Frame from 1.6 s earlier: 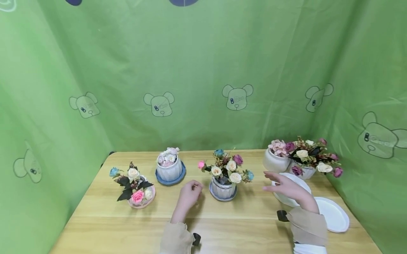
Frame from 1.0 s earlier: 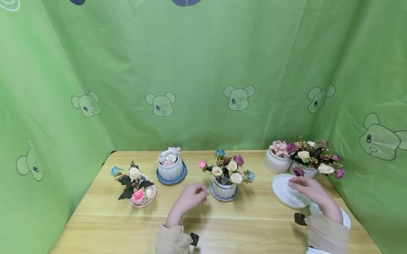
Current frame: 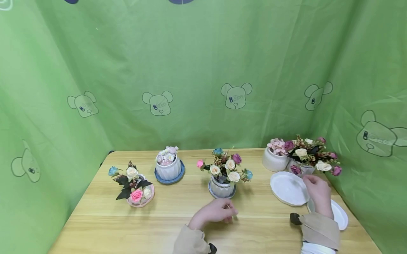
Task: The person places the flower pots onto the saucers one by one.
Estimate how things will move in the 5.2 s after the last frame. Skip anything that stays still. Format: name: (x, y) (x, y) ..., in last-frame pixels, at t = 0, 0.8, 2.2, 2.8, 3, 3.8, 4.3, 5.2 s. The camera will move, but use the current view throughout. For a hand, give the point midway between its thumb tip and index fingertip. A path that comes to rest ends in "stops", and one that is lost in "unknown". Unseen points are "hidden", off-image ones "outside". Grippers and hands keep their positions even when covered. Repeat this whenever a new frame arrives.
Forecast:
white scalloped saucer: (289, 189) (278, 190) (264, 195) stops
left hand: (245, 212) (258, 213) (260, 203) stops
right hand: (313, 175) (302, 176) (281, 167) (286, 159) (287, 157) (283, 156) (283, 154) (281, 151)

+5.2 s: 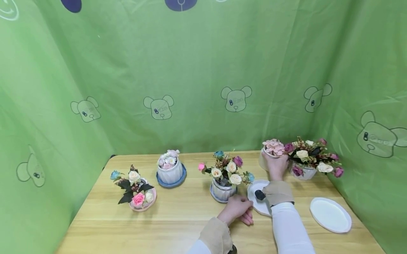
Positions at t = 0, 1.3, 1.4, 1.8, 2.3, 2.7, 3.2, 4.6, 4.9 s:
white ribbed pot with pale pink flowers: (273, 155) (267, 151) (268, 152) (273, 156) (278, 166) (276, 175) (273, 184) (270, 191) (270, 192)
right hand: (282, 153) (279, 145) (280, 146) (286, 150) (291, 158) (290, 169) (287, 177) (280, 184) (280, 184)

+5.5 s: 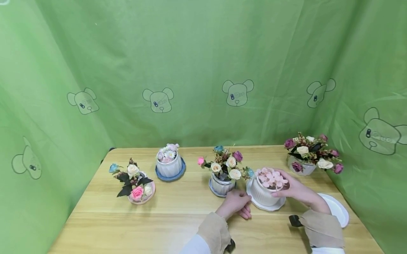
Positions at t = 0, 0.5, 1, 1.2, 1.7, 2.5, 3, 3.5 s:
white round saucer: (331, 210) (331, 210) (331, 210) (331, 210) (328, 211) (307, 211) stops
left hand: (260, 200) (260, 200) (260, 200) (260, 200) (261, 204) (279, 224) (300, 225) (303, 222)
right hand: (282, 179) (300, 179) (329, 181) (337, 185) (337, 192) (321, 190) (319, 183) (319, 178)

